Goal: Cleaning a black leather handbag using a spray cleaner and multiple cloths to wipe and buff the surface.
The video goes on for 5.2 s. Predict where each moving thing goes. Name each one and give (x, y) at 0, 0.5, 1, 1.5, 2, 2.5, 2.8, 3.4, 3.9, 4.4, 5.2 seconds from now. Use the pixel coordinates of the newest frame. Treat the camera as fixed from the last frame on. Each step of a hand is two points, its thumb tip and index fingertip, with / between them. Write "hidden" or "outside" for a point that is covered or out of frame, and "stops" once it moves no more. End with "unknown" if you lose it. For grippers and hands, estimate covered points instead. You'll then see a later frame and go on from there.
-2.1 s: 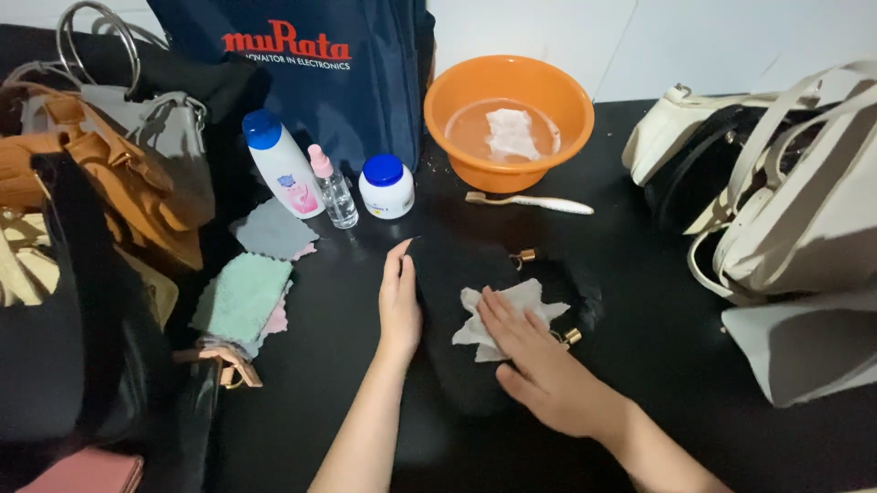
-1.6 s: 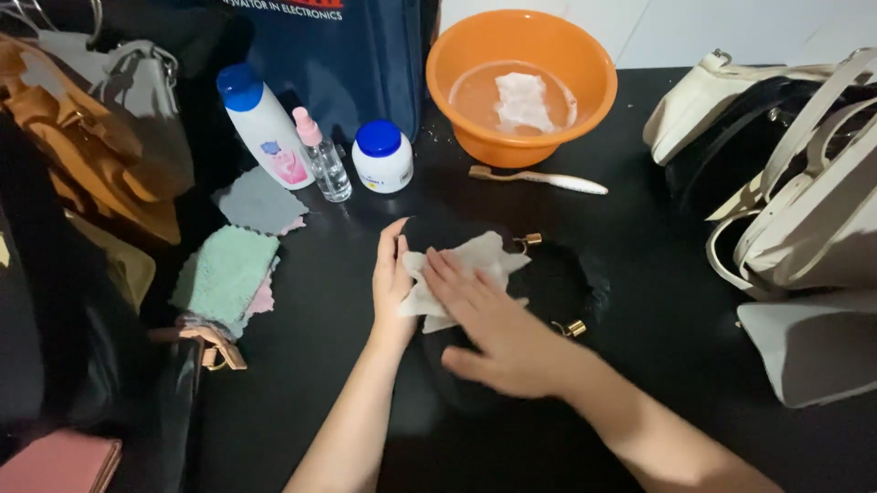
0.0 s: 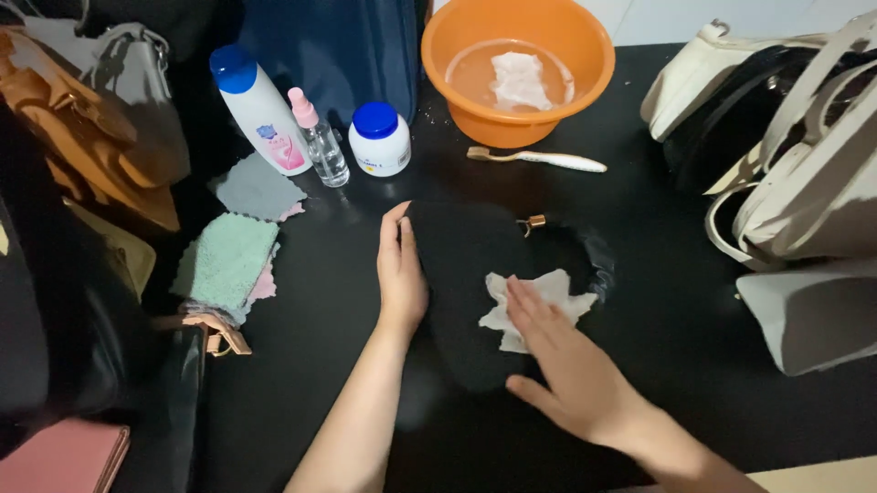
white wipe: (534, 308) (640, 339) (712, 294) (709, 291) (700, 274) (698, 282) (726, 295) (687, 263) stops
green and gray two-sided cloth: (229, 262) (229, 262) (229, 262) (229, 262) (234, 251) (207, 217) (258, 232) (610, 220) (502, 255) (482, 212) (494, 336)
left hand: (402, 221)/(417, 205) (396, 231)/(406, 207) (385, 272)/(390, 248) (388, 273)/(393, 252) (264, 275)/(255, 270) (183, 243)/(191, 236) (189, 264)/(232, 233) (418, 239)/(409, 207) (431, 234)/(417, 199) (432, 241)/(420, 203) (434, 245)/(427, 205)
right hand: (502, 377)/(502, 298) (626, 310)/(623, 273) (662, 245)/(712, 202) (661, 245)/(701, 203) (657, 244)/(691, 205) (670, 258)/(689, 218) (691, 258)/(681, 243) (595, 263)/(607, 255) (459, 287)/(490, 224) (455, 216)/(474, 180) (495, 400)/(455, 300)

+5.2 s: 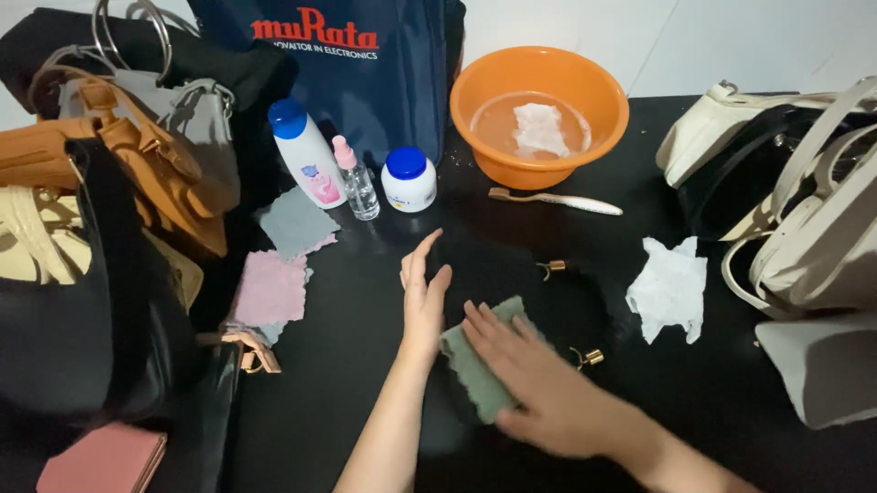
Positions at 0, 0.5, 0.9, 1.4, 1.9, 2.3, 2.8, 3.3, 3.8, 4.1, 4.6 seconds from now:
green and gray two-sided cloth: (493, 356) (468, 258) (489, 345) (496, 395) (512, 272) (494, 327) (493, 297) (488, 329) (591, 288) (555, 310) (514, 339)
left hand: (445, 271)/(440, 233) (425, 258)/(430, 234) (427, 255)/(441, 232) (458, 273)/(451, 233) (460, 271)/(450, 230) (459, 267)/(452, 231) (438, 258)/(464, 241) (421, 257)/(464, 248) (442, 258)/(456, 239) stops
right hand: (490, 415)/(460, 322) (438, 290)/(443, 224) (458, 415)/(455, 307) (470, 480)/(464, 355) (499, 283)/(510, 236) (456, 382)/(468, 296) (443, 359)/(454, 276) (479, 370)/(455, 316) (618, 266)/(613, 281) (524, 310)/(555, 315) (504, 332)/(514, 344)

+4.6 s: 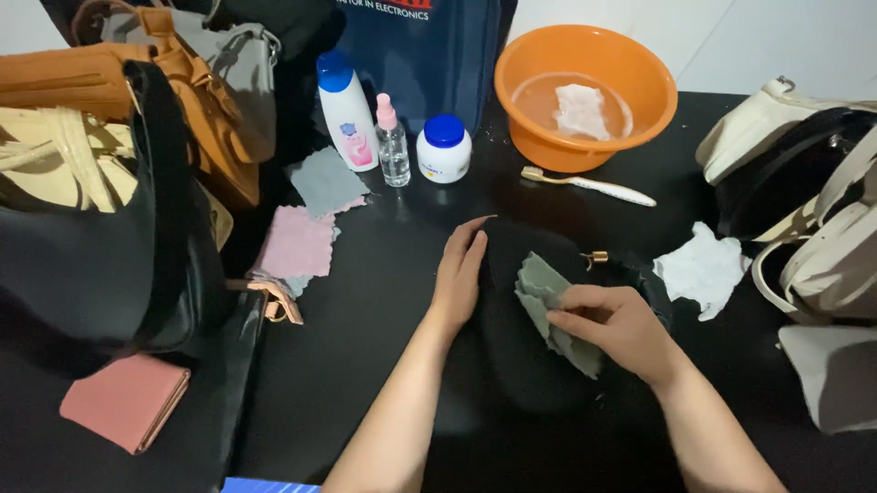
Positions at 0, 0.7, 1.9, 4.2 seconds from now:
green and gray two-sided cloth: (555, 312) (677, 193) (642, 234) hidden
left hand: (478, 231)/(493, 218) (481, 234)/(492, 221) (494, 235)/(498, 218) (466, 226)/(479, 238)
right hand: (538, 309)/(546, 322) (742, 121)/(749, 134) (671, 230)/(651, 233) unknown

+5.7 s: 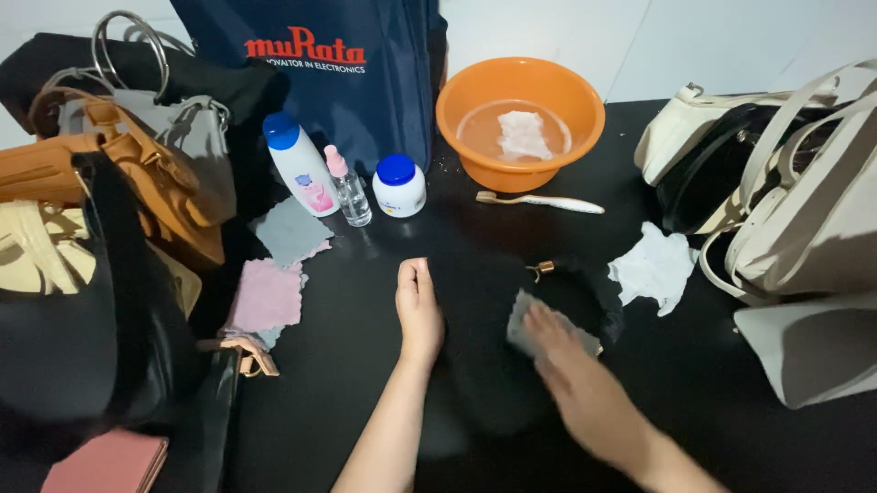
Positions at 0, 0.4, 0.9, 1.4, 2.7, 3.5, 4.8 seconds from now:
black leather handbag with gold clasps: (502, 336) (502, 336) (502, 336) (502, 336) (502, 336) (502, 336) (594, 355)
white wipe: (654, 267) (654, 267) (654, 267) (653, 274) (579, 390) (361, 415) (457, 348)
green and gray two-sided cloth: (548, 329) (537, 435) (459, 426) (294, 316) stops
left hand: (420, 264)/(433, 275) (385, 286)/(379, 258) (440, 425)/(451, 412) (288, 297)/(257, 283) (584, 405)/(567, 382) (357, 393)/(322, 360) (514, 353)/(491, 346)
right hand: (541, 377)/(521, 321) (568, 407)/(530, 402) (517, 416)/(484, 384) (678, 265)/(663, 262) (577, 436)/(589, 422) (491, 434)/(485, 360) (697, 334)/(646, 317)

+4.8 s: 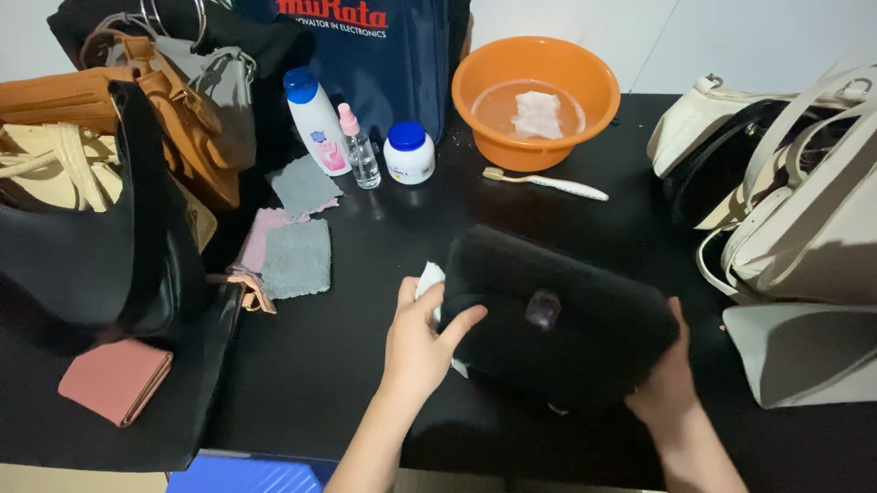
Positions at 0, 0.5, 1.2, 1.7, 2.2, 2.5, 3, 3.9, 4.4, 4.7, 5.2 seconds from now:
black leather handbag with gold clasps: (559, 320) (517, 325) (531, 303) stops
white wipe: (434, 301) (415, 319) (359, 277) (357, 264) (370, 260) (367, 263) (386, 222) (371, 246) (390, 278) (390, 270) (507, 296)
clear spray bottle with pink nozzle: (359, 151) (359, 151) (359, 151) (353, 149) (414, 91) (493, 204) (511, 195) (437, 169) (362, 166) stops
left hand: (483, 309)/(466, 303) (419, 276)/(439, 268) (356, 257)/(343, 237) (352, 255)/(373, 236) (353, 255)/(377, 235) (348, 258)/(375, 237) (364, 209)/(373, 198) (351, 235)/(367, 222) (368, 265)/(393, 249) (370, 261)/(393, 248) (433, 303)/(458, 279)
right hand: (671, 319)/(625, 300) (608, 378)/(593, 340) (660, 224)/(646, 217) (321, 154)/(370, 130) (399, 62)/(423, 17) (459, 177)/(437, 89) (481, 194)/(458, 140) (415, 172)/(427, 104) (332, 171)/(344, 143) (352, 166)/(375, 104) (533, 271)/(525, 280)

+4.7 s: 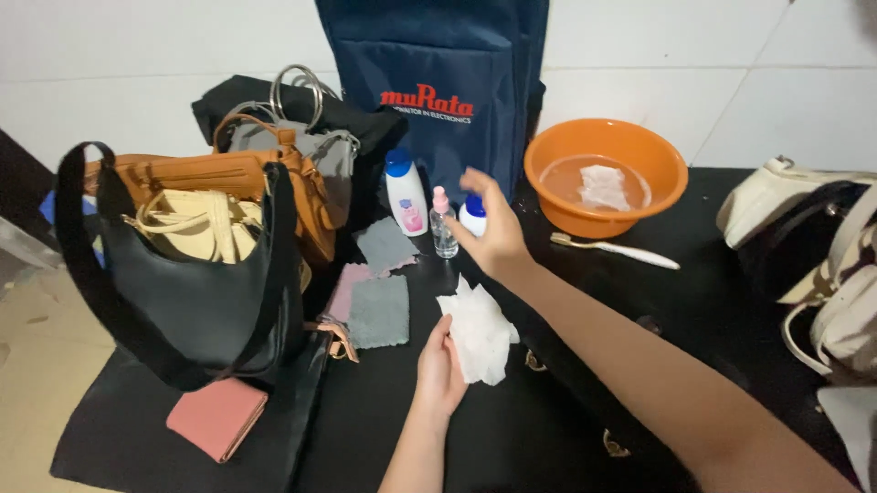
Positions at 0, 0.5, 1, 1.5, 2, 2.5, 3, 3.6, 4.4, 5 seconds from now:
black leather handbag with gold clasps: (617, 370) (617, 370) (634, 371) (596, 354) (564, 319) (577, 351) (575, 322) (541, 297) (533, 295) (532, 296)
white wipe: (478, 330) (587, 362) (694, 344) (710, 371) (665, 357) (642, 280) (673, 375) (604, 327) (560, 380) (609, 327)
left hand: (450, 319)/(469, 307) (522, 365)/(542, 343) (579, 361)/(527, 347) (543, 332)/(556, 325) (510, 307)/(540, 309) (532, 329)/(563, 338) (511, 312)/(561, 309) (494, 307)/(541, 299) (484, 303)/(536, 292) (484, 304)/(525, 292)
right hand: (443, 234)/(466, 182) (611, 339)/(602, 347) (700, 353)/(674, 330) (672, 414)/(686, 330) (643, 461)/(628, 345) (613, 347)/(622, 253) (593, 458)/(651, 374) (538, 415)/(601, 324) (536, 443)/(561, 371) (605, 386)/(618, 349)

